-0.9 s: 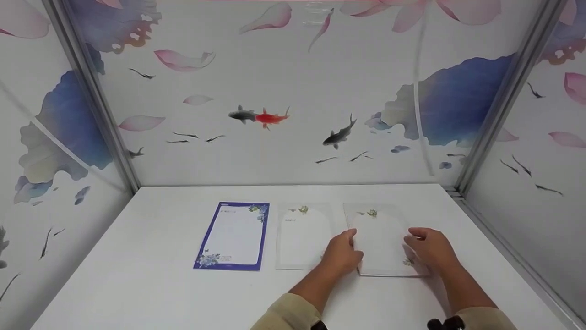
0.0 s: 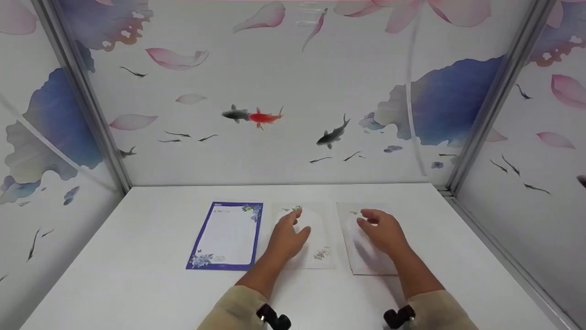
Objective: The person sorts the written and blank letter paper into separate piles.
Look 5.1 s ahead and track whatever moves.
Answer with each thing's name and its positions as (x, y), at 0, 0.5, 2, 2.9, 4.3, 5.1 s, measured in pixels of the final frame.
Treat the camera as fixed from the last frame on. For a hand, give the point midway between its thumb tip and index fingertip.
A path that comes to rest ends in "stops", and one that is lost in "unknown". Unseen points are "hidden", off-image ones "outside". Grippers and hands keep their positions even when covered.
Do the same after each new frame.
left hand: (310, 218) (277, 215) (294, 237) (295, 242) (284, 230) (280, 231)
right hand: (363, 216) (335, 211) (317, 242) (318, 246) (328, 236) (338, 227)

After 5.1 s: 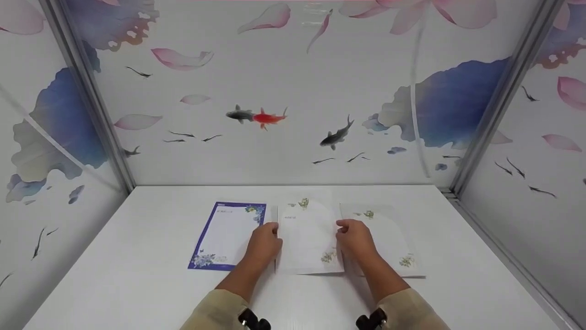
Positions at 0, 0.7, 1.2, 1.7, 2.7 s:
white floral letter paper with writing: (308, 235) (289, 231) (252, 234) (231, 235) (231, 236)
left hand: (283, 231) (264, 224) (229, 226) (209, 227) (210, 225)
right hand: (341, 229) (323, 225) (288, 229) (261, 233) (262, 232)

